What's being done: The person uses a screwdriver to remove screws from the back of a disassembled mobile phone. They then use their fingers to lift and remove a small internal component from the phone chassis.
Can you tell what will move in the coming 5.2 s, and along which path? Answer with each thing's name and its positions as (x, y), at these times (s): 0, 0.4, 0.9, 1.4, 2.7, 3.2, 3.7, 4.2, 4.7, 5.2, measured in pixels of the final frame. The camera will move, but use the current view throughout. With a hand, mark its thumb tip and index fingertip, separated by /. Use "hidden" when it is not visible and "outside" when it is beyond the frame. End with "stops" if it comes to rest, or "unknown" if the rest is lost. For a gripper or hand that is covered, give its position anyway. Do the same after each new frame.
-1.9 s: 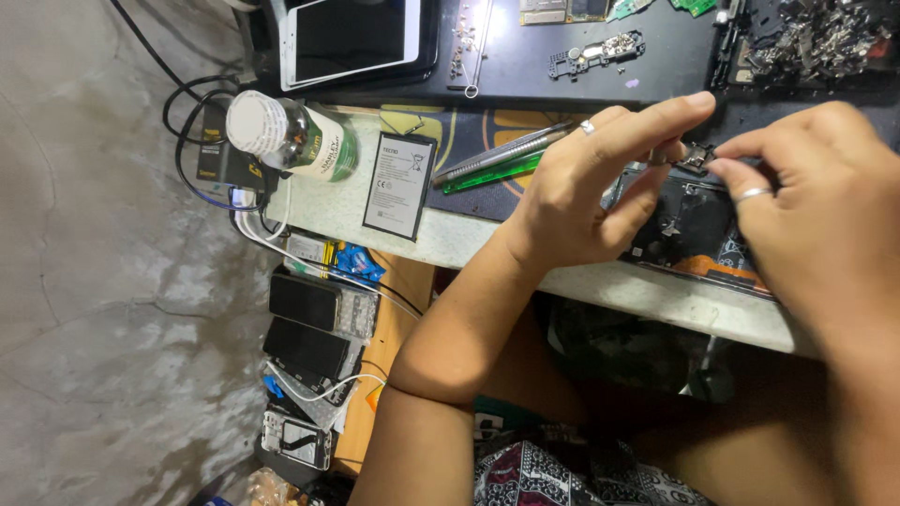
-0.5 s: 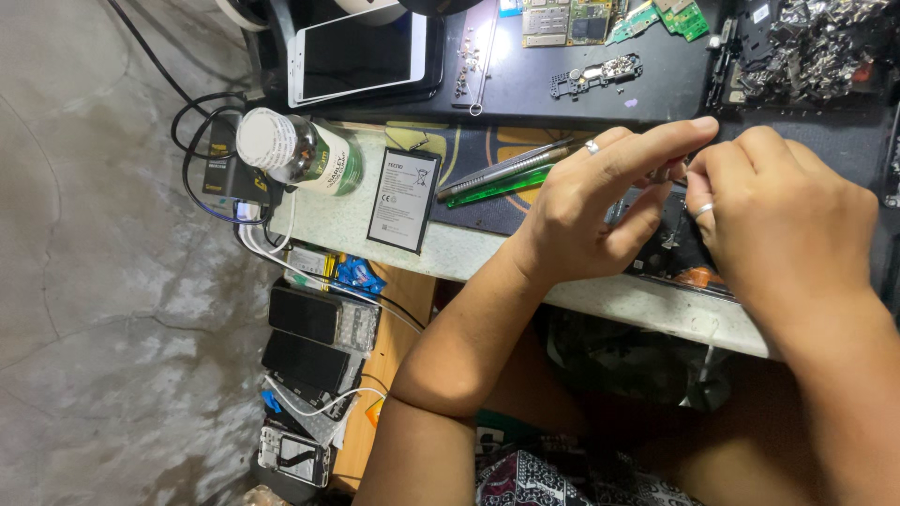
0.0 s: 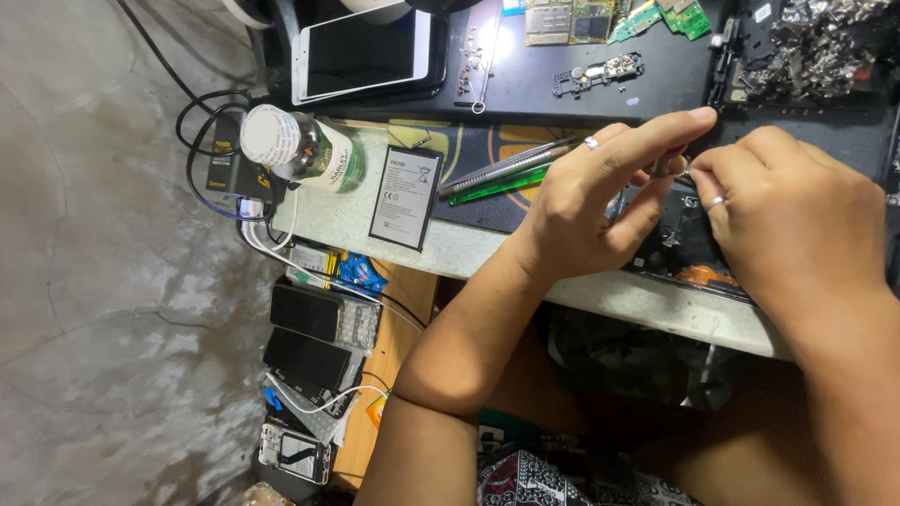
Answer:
silver precision screwdriver with red cap: (662, 166) (665, 170) (661, 166) (610, 156) (615, 146) (611, 148) (604, 151) (599, 143) (600, 144) (602, 151)
left hand: (664, 174)/(685, 117) (664, 179)/(693, 114) (660, 172)/(684, 117) (620, 167)/(557, 100) (636, 165)/(577, 91) (631, 168)/(569, 84) (628, 171)/(563, 98) (621, 157)/(545, 86) (622, 158)/(546, 84) (622, 169)/(548, 94)
right hand: (696, 180)/(712, 173) (693, 180)/(720, 180) (693, 175)/(720, 169) (695, 177)/(708, 168) (678, 198)/(694, 187) (684, 201)/(699, 192) (688, 184)/(718, 156) (708, 171)/(726, 149) (705, 176)/(728, 146) (693, 183)/(752, 136)

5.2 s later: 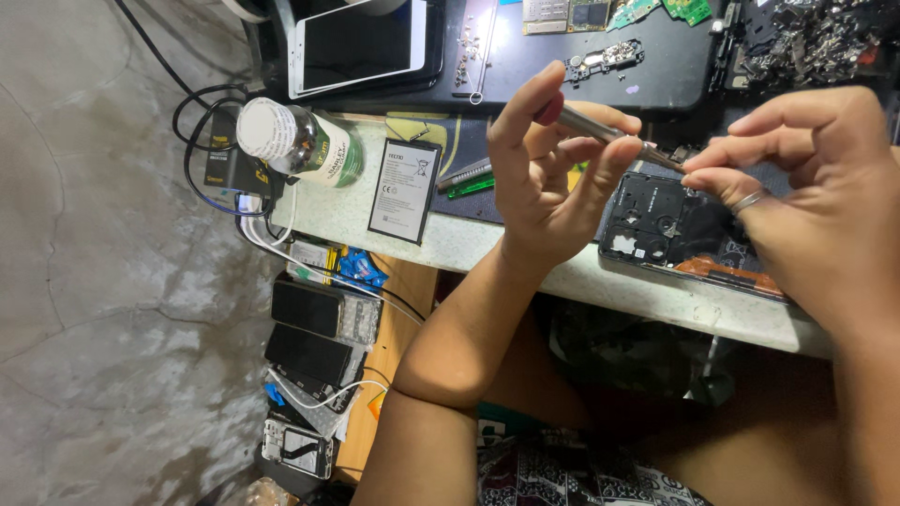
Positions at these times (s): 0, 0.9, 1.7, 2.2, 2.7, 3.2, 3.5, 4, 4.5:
silver precision screwdriver with red cap: (605, 134) (629, 147) (624, 148) (632, 151) (633, 148) (615, 144) (595, 128) (575, 101) (575, 99)
opened black phone chassis with orange flex cable: (703, 236) (703, 236) (703, 236) (703, 236) (703, 236) (703, 236) (703, 236) (716, 224) (718, 224)
left hand: (626, 152)/(549, 75) (654, 163)/(605, 92) (651, 164)/(599, 88) (661, 170)/(619, 101) (661, 169)/(620, 98) (649, 150)/(603, 93) (622, 130)/(570, 74) (604, 108)/(553, 47) (606, 107)/(553, 44)
right hand: (697, 167)/(759, 116) (688, 180)/(751, 120) (680, 181)/(757, 116) (679, 181)/(753, 120) (679, 181)/(760, 114) (707, 197)/(740, 167) (698, 197)/(708, 170) (639, 272)/(643, 210) (638, 269)/(642, 210)

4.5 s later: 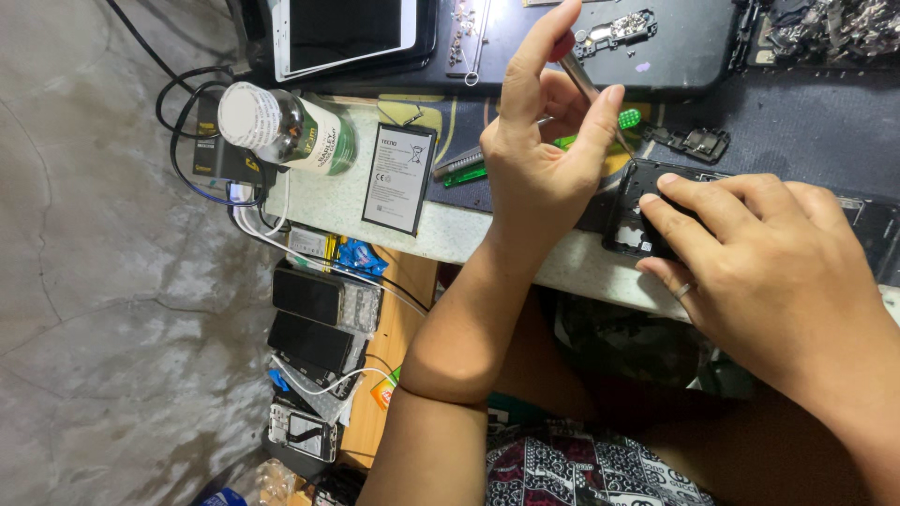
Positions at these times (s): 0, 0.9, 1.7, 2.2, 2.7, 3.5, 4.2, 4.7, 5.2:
silver precision screwdriver with red cap: (584, 82) (594, 86) (626, 118) (633, 120) (647, 142) (648, 132) (652, 137) (645, 131) (681, 136)
opened black phone chassis with orange flex cable: (738, 221) (744, 220) (747, 223) (746, 224) (752, 225) (759, 235) (760, 231) (756, 229) (763, 230)
left hand: (617, 90)/(559, 20) (626, 97)/(577, 25) (654, 114)/(636, 53) (655, 116)/(650, 52) (678, 139)/(680, 78) (674, 126)/(672, 78) (667, 136)/(676, 83) (657, 126)/(669, 76) (680, 134)/(696, 92)
right hand: (648, 265)/(654, 201) (648, 266)/(651, 199) (655, 266)/(652, 204) (656, 266)/(654, 204) (656, 273)/(654, 199) (666, 267)/(639, 206) stops

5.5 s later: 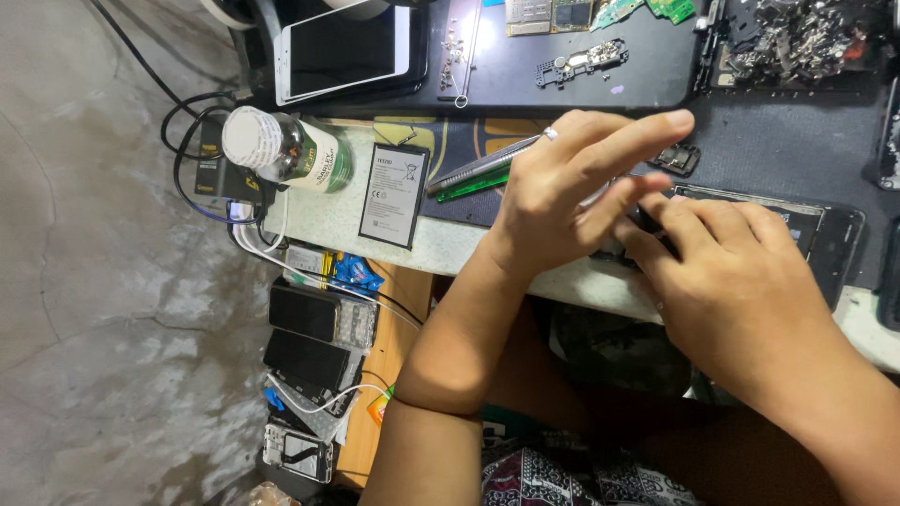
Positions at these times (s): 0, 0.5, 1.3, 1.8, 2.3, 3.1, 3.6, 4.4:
left hand: (648, 166)/(661, 120) (648, 160)/(664, 119) (645, 158)/(662, 121) (643, 167)/(650, 118) (628, 154)/(584, 90) (639, 158)/(601, 99) (634, 164)/(587, 99) (595, 181)/(490, 151)
right hand: (653, 267)/(625, 223) (652, 269)/(626, 224) (662, 271)/(641, 230) (646, 283)/(639, 229) (699, 162)/(701, 144) (679, 159)/(686, 158) (701, 136)/(708, 136) (683, 138)/(660, 158)

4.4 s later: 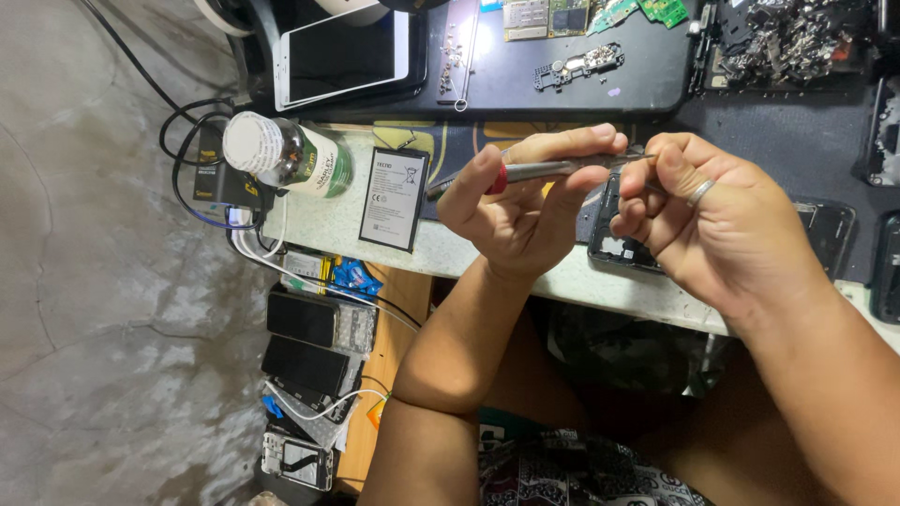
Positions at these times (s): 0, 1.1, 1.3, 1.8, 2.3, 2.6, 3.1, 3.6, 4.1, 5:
silver precision screwdriver with red cap: (555, 167) (569, 159) (567, 159) (568, 163) (570, 159) (565, 158) (559, 160) (567, 157) (614, 159) (632, 166)
left hand: (592, 183)/(492, 154) (614, 171)/(505, 142) (611, 170)/(502, 142) (612, 175)/(506, 151) (614, 173)/(505, 143) (611, 171)/(499, 138) (603, 170)/(492, 140) (603, 171)/(518, 121) (638, 164)/(608, 118) (658, 175)/(643, 120)
right hand: (675, 142)/(653, 161) (681, 137)/(663, 159) (682, 138)/(663, 158) (680, 143)/(660, 157) (682, 142)/(661, 155) (700, 130)/(660, 147) (731, 143)/(705, 151) (683, 285)/(701, 215) (678, 291)/(693, 220) (672, 294)/(684, 215)

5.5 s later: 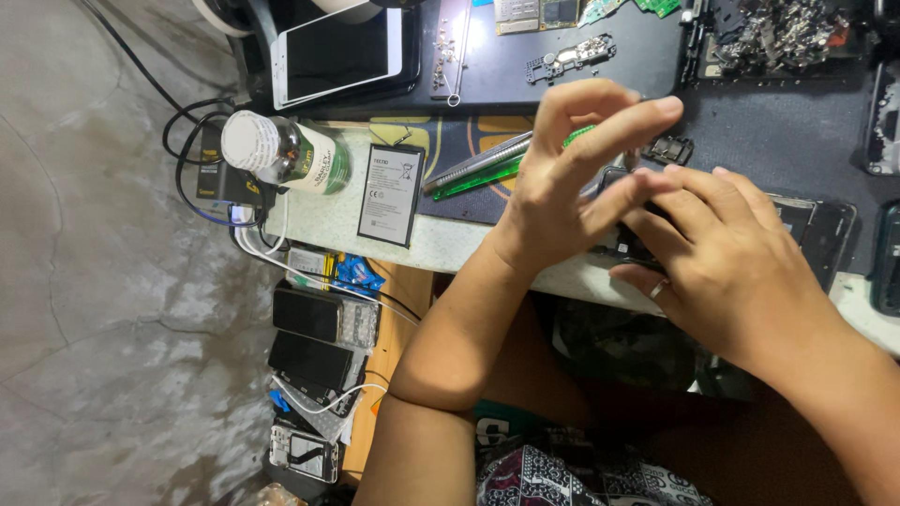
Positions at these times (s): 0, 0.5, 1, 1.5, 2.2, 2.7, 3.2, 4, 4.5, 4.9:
left hand: (633, 150)/(646, 99) (633, 141)/(652, 102) (636, 142)/(653, 97) (648, 144)/(662, 100) (645, 143)/(663, 98) (648, 150)/(670, 110) (646, 157)/(666, 114) (652, 159)/(668, 115) (650, 161)/(661, 118) (648, 162)/(662, 121)

